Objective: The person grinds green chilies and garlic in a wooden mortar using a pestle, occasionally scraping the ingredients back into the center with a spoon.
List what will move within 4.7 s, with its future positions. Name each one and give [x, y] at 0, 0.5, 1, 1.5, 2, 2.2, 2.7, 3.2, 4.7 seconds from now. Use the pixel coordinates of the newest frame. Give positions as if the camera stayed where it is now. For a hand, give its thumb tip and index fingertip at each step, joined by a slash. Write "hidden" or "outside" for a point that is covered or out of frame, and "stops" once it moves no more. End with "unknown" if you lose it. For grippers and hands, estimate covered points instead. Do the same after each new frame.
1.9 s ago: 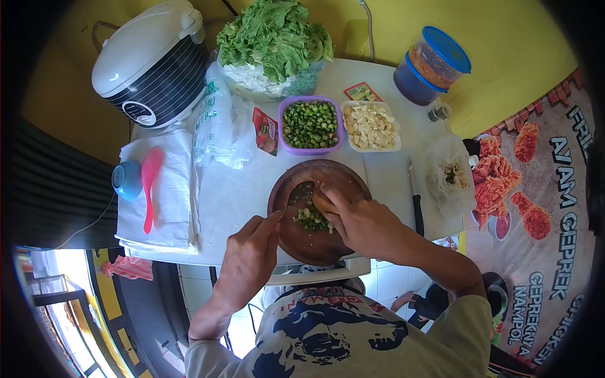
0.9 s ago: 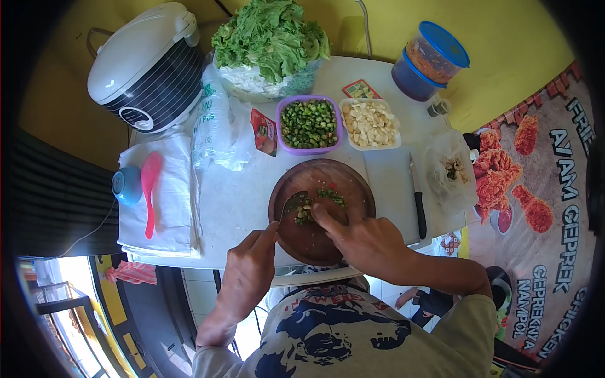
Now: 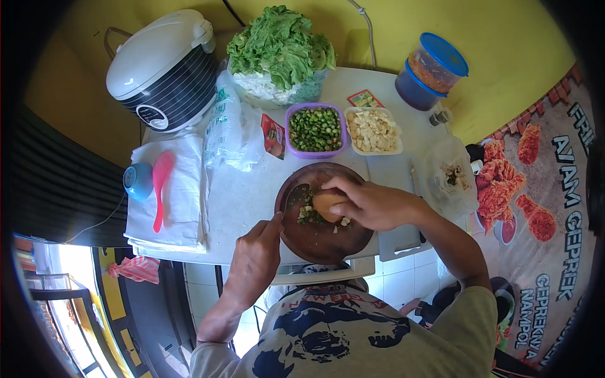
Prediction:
wooden pestle: [328, 206] [331, 203] [322, 206] [368, 212] [323, 204] [319, 200] [330, 194] [329, 205] [325, 230]
metal spoon: [288, 201] [282, 215] [281, 203] [311, 212] [279, 210] [282, 207] [283, 200] [281, 206] [290, 205]
left hand: [274, 234]/[282, 213] [267, 247]/[272, 229] [267, 234]/[272, 215] [293, 237]/[305, 220] [263, 241]/[268, 223] [266, 235]/[272, 218] [272, 230]/[276, 213] [270, 234]/[273, 218] [278, 242]/[282, 222]
right hand: [336, 208]/[328, 185] [336, 205]/[332, 181] [329, 224]/[327, 203] [373, 208]/[370, 200] [329, 223]/[324, 196] [327, 217]/[317, 191] [332, 193]/[325, 173] [334, 221]/[331, 193] [339, 255]/[314, 231]

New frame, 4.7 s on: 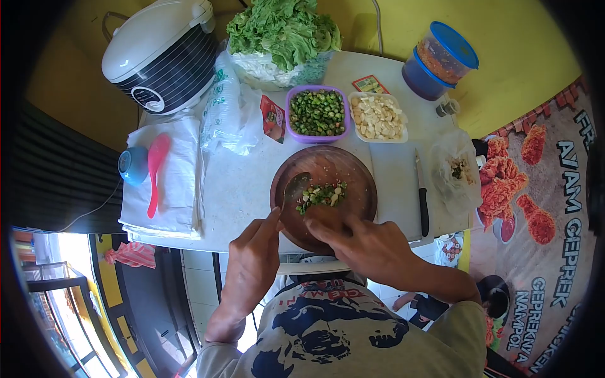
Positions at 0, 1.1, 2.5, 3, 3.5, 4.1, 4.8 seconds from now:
wooden pestle: [324, 219] [317, 183] [319, 186] [357, 178] [350, 189] [356, 182] [328, 183]
metal spoon: [288, 192] [285, 177] [280, 178] [293, 176] [296, 217] [305, 227] [303, 212]
left hand: [274, 231]/[279, 210] [271, 216]/[274, 195] [267, 211]/[271, 193] [276, 205]/[282, 185] [266, 243]/[275, 223] [269, 255]/[294, 232] [265, 243]/[290, 217]
right hand: [338, 246]/[312, 220] [334, 204]/[316, 173] [336, 204]/[317, 172] [365, 184]/[355, 161] [356, 197]/[358, 176] [365, 188]/[356, 164] [347, 199]/[327, 168]

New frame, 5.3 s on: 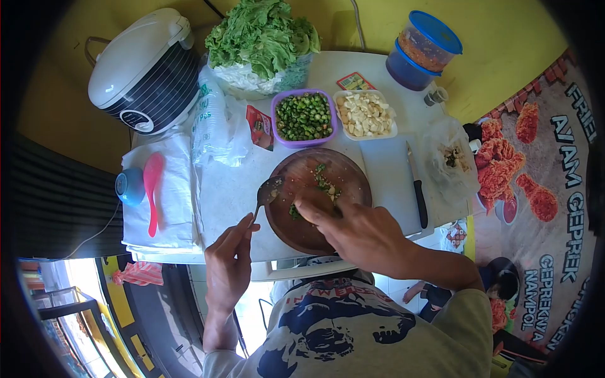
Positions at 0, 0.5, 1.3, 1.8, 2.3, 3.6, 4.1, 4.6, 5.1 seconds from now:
wooden pestle: [315, 203] [342, 183] [316, 192] [335, 168] [317, 194] [318, 188] [341, 199] [325, 204] [306, 196]
metal spoon: [262, 200] [279, 212] [293, 222] [269, 199] [275, 188] [270, 189] [307, 192] [275, 205] [267, 201]
left hand: [247, 234]/[250, 214] [264, 245]/[268, 226] [261, 258]/[279, 230] [256, 234]/[263, 216] [261, 222]/[264, 204] [256, 223]/[260, 206] [285, 218]/[294, 200] [261, 237]/[266, 219] [255, 231]/[258, 215]
right hand: [329, 232]/[303, 199] [350, 194]/[342, 161] [328, 210]/[311, 188] [342, 163]/[331, 149] [324, 209]/[309, 186] [334, 204]/[316, 175] [354, 219]/[337, 187] [339, 219]/[322, 189] [330, 215]/[305, 184]

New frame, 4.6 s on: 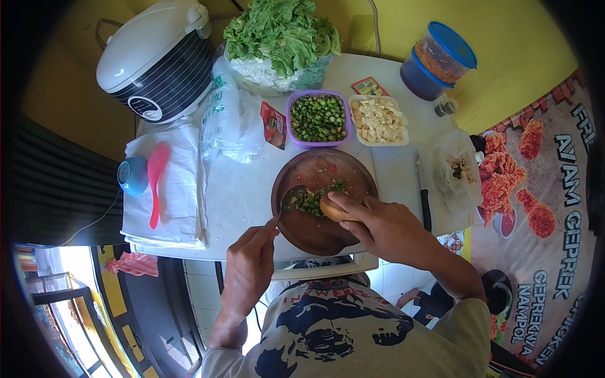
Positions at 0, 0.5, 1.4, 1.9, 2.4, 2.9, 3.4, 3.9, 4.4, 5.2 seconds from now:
wooden pestle: [337, 208] [318, 198] [330, 190] [325, 187] [312, 193] [323, 205] [333, 182] [309, 189] [315, 192] [314, 195]
metal spoon: [285, 205] [278, 201] [289, 191] [280, 196] [280, 194] [281, 198] [279, 201] [273, 192] stops
left hand: [269, 237]/[276, 219] [264, 230]/[268, 214] [274, 226]/[280, 206] [265, 230]/[270, 210] [262, 229]/[270, 207] [265, 230]/[272, 210] [266, 230]/[270, 213] [259, 224]/[264, 205] stops
right hand: [349, 223]/[335, 192] [340, 218]/[317, 185] [343, 208]/[332, 177] [339, 202]/[324, 180] [319, 205]/[301, 184] [338, 230]/[313, 201] [342, 197]/[332, 166] [320, 204]/[305, 181] [324, 206]/[312, 182] [325, 211]/[308, 185]

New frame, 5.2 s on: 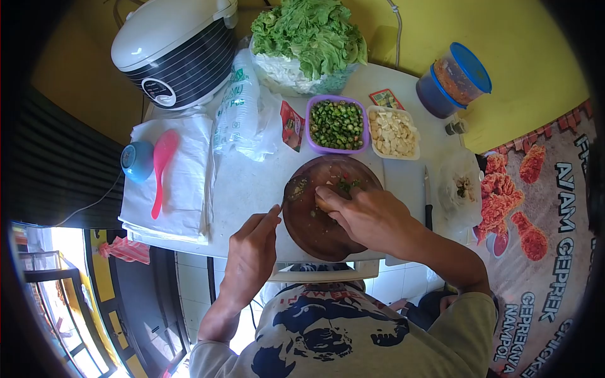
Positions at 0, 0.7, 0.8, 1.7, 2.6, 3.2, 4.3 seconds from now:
wooden pestle: [327, 200] [323, 208] [325, 205] [333, 209] [358, 200] [325, 199] [342, 202]
metal spoon: [287, 197] [296, 194] [299, 191] [298, 193] [319, 205] [291, 197] [298, 199]
left hand: [272, 228]/[278, 208] [278, 227]/[286, 207] [281, 223]/[289, 200] [277, 225]/[287, 204] [299, 233]/[310, 213] [271, 229]/[282, 207] [282, 229]/[289, 211]
right hand: [337, 217]/[322, 190] [335, 222]/[312, 196] [338, 216]/[326, 186] [345, 228]/[324, 197] [366, 208]/[362, 182] [331, 210]/[321, 185] [351, 215]/[342, 188]

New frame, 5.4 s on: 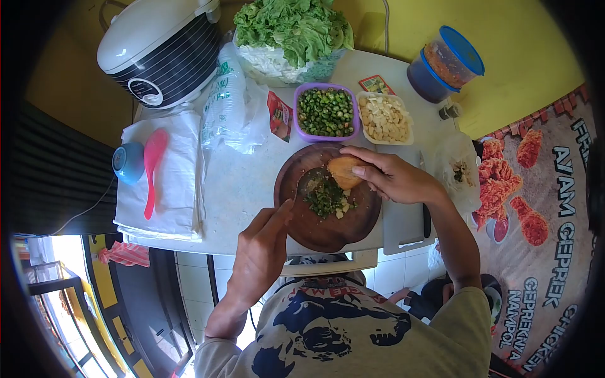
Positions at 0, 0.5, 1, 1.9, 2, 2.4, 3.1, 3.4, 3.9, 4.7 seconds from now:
wooden pestle: [345, 172] [322, 183] [330, 177] [327, 180] [325, 179] [326, 179] [345, 180] [329, 175] [337, 189] [352, 174]
metal spoon: [302, 190] [283, 185] [285, 189] [290, 178] [288, 178] [289, 179] [293, 186] stops
left hand: [284, 221]/[290, 202] [266, 218]/[274, 196] [268, 223]/[276, 204] [272, 210]/[279, 191] [273, 212]/[279, 193] [273, 212]/[282, 190] [271, 225]/[285, 198] [266, 223]/[277, 195] [267, 224]/[278, 197] [275, 218]/[282, 195]
right hand: [354, 173]/[341, 154] [334, 201]/[318, 176] [337, 180]/[325, 151] [339, 197]/[322, 166] [341, 201]/[323, 169] [338, 195]/[323, 167] [353, 188]/[345, 160] [344, 195]/[331, 168] [348, 212]/[335, 179] [357, 182]/[345, 156]

